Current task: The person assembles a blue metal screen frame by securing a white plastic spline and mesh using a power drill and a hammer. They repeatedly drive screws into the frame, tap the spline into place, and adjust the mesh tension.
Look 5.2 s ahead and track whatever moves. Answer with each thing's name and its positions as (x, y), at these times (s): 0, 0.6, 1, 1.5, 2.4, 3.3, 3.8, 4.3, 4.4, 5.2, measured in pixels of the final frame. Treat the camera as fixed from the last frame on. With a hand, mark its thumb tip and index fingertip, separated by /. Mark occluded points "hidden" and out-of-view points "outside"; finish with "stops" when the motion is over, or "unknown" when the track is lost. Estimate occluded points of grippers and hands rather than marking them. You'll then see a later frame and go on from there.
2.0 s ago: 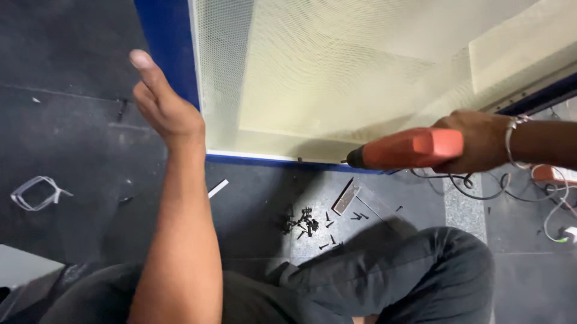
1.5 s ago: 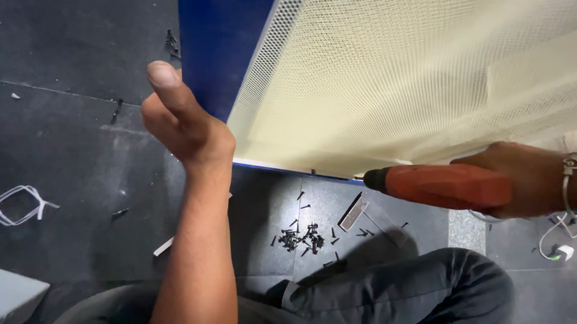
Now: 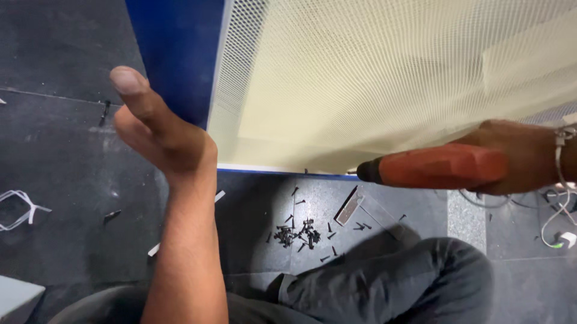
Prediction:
orange power drill: (431, 167) (421, 173) (459, 318) (460, 309) stops
flat-headed metal hammer: (357, 207) (357, 207) (357, 207) (357, 207) (357, 207) (382, 180) (384, 172) (375, 178) (375, 173) (394, 162)
left hand: (120, 93)/(185, 120) (120, 85)/(164, 73) (293, 155)/(284, 142) (314, 176)/(326, 164) (313, 180)/(327, 170) (303, 175)/(308, 167) stops
right hand: (462, 187)/(420, 161) (446, 190)/(439, 165) (436, 317)/(434, 275) (471, 281)/(463, 257) (361, 188)/(357, 173) (397, 191)/(398, 176) (397, 190)/(399, 175) (396, 186)/(400, 174) (394, 188)/(397, 176) (401, 185)/(404, 177)

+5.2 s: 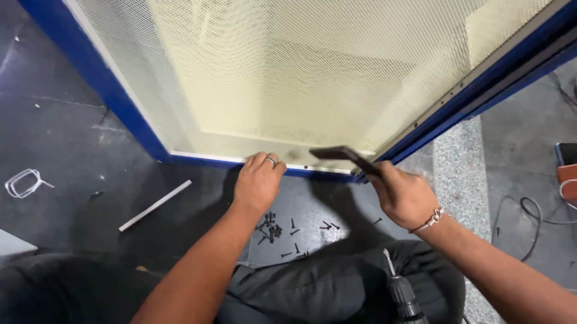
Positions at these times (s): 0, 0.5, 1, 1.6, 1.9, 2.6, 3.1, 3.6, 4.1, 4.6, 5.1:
orange power drill: (408, 308) (408, 308) (408, 308) (408, 308) (408, 308) (408, 308) (408, 308) (408, 308) (408, 308) (408, 308) outside
flat-headed metal hammer: (347, 154) (334, 169) (342, 152) (322, 158) (321, 146) (328, 163) (336, 147) (332, 146) (324, 147) (368, 195) (371, 210)
left hand: (275, 175)/(281, 169) (277, 175)/(280, 169) (276, 174)/(279, 169) (275, 179)/(283, 168) (276, 179)/(283, 167) (276, 180)/(284, 168) (276, 178)/(284, 168) (277, 180)/(285, 168) (277, 180)/(285, 167) (277, 176)/(284, 168) (289, 183)/(302, 165)
right hand: (369, 183)/(373, 175) (365, 186)/(365, 174) (367, 181)/(370, 170) (354, 173)/(357, 165) (353, 174)/(359, 165) (363, 176)/(364, 165) (371, 173)/(377, 163) (369, 169)/(381, 162) (363, 172)/(369, 163) (394, 205)/(399, 203) outside

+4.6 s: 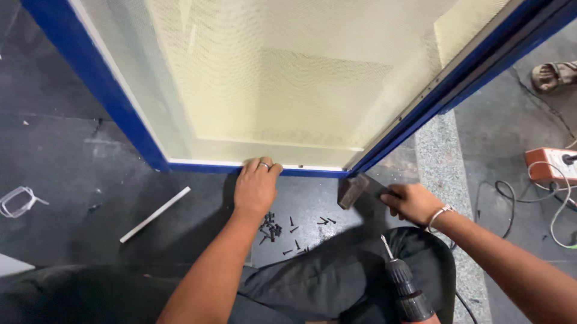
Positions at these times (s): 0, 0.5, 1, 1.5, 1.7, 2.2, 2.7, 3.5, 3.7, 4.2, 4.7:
orange power drill: (414, 304) (418, 316) (418, 314) (373, 205) (348, 171) (316, 162) (269, 132) (377, 129) (375, 128) (335, 131) (296, 114)
flat-headed metal hammer: (360, 189) (364, 201) stops
left hand: (272, 178)/(278, 170) (284, 184)/(296, 165) (298, 194)/(301, 168) (302, 191)/(303, 168) (304, 188)/(304, 169) (306, 184)/(306, 169) (270, 123)/(287, 123) (363, 105)/(371, 111) (363, 104)/(371, 109) (98, 92)/(105, 75) (66, 87)/(135, 86)
right hand: (384, 197)/(388, 195) (455, 320)/(448, 306) outside/(450, 317) (413, 248)/(412, 209) (395, 216)/(403, 189) (376, 204)/(385, 185) (331, 161)/(342, 150) (365, 163)/(364, 160) (361, 166)/(361, 159) (382, 173)/(358, 146) (405, 183)/(385, 153)

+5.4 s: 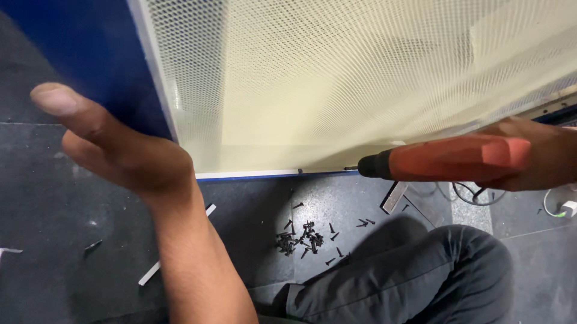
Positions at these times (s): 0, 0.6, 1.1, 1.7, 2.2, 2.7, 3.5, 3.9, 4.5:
orange power drill: (444, 160) (376, 146) (381, 161) (406, 149) (424, 163) (432, 159) (434, 163) (422, 156) (452, 267)
left hand: (70, 125)/(153, 116) (71, 93)/(151, 115) (84, 72)/(160, 89) (96, 72)/(165, 104) (89, 89)/(158, 112) (96, 69)/(167, 109) (85, 72)/(164, 120) (81, 87)/(163, 105) (323, 142)/(318, 139)
right hand: (470, 189)/(456, 163) (405, 178)/(403, 149) (398, 197)/(366, 140) (421, 187)/(387, 129) (446, 200)/(402, 146) (472, 187)/(431, 150) (492, 174)/(463, 157) (481, 176)/(458, 156) (477, 288)/(465, 242)

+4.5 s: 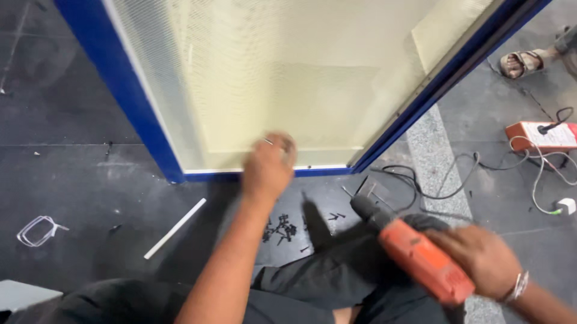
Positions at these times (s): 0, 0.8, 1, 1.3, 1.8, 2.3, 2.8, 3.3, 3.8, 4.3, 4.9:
orange power drill: (417, 252) (409, 262) (408, 263) (409, 261) (407, 260) (410, 259) (409, 258) (411, 254) (392, 254) (387, 259) (397, 194)
small black screw: hidden hidden hidden hidden hidden hidden hidden (293, 191) (299, 188) (309, 190) (319, 175)
left hand: (284, 146)/(281, 145) (295, 169)/(291, 164) (292, 175)/(291, 166) (297, 166)/(291, 173) (300, 173)/(292, 171) (267, 193)/(258, 190) (272, 199)/(268, 195) (287, 194)/(291, 191) (293, 189)/(299, 191) (305, 187)/(310, 192) (317, 183)/(323, 181)
right hand: (442, 270)/(424, 226) (425, 264)/(426, 243) (424, 265)/(425, 243) (425, 262)/(427, 241) (426, 261)/(426, 241) (425, 261)/(426, 241) (424, 262)/(424, 239) (423, 272)/(419, 244) (406, 274)/(401, 249) (411, 276)/(400, 236) (408, 224)/(410, 205)

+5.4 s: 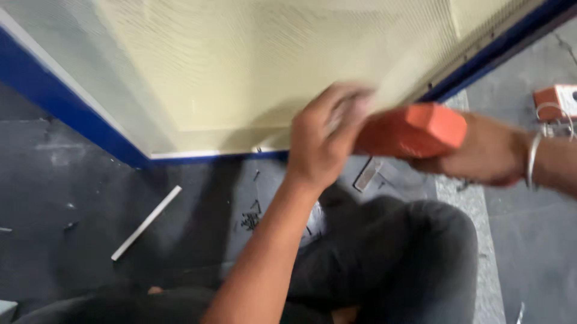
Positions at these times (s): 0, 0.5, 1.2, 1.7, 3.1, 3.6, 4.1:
orange power drill: (406, 133) (418, 113) (370, 137) (396, 110) (358, 99) (360, 100) (404, 203)
small black screw: hidden hidden (330, 147) (327, 145) hidden hidden (313, 146)
left hand: (356, 105)/(361, 102) (436, 87)/(416, 96) (480, 113)/(458, 99) (450, 76)/(437, 78) (355, 57)/(364, 69) (355, 63)/(367, 73) (268, 165)/(269, 149)
right hand: (414, 168)/(409, 144) (404, 155)/(407, 138) (447, 161)/(442, 147) (438, 144)/(445, 133) (378, 125)/(380, 124) (378, 131)/(383, 121) (428, 230)/(420, 192)

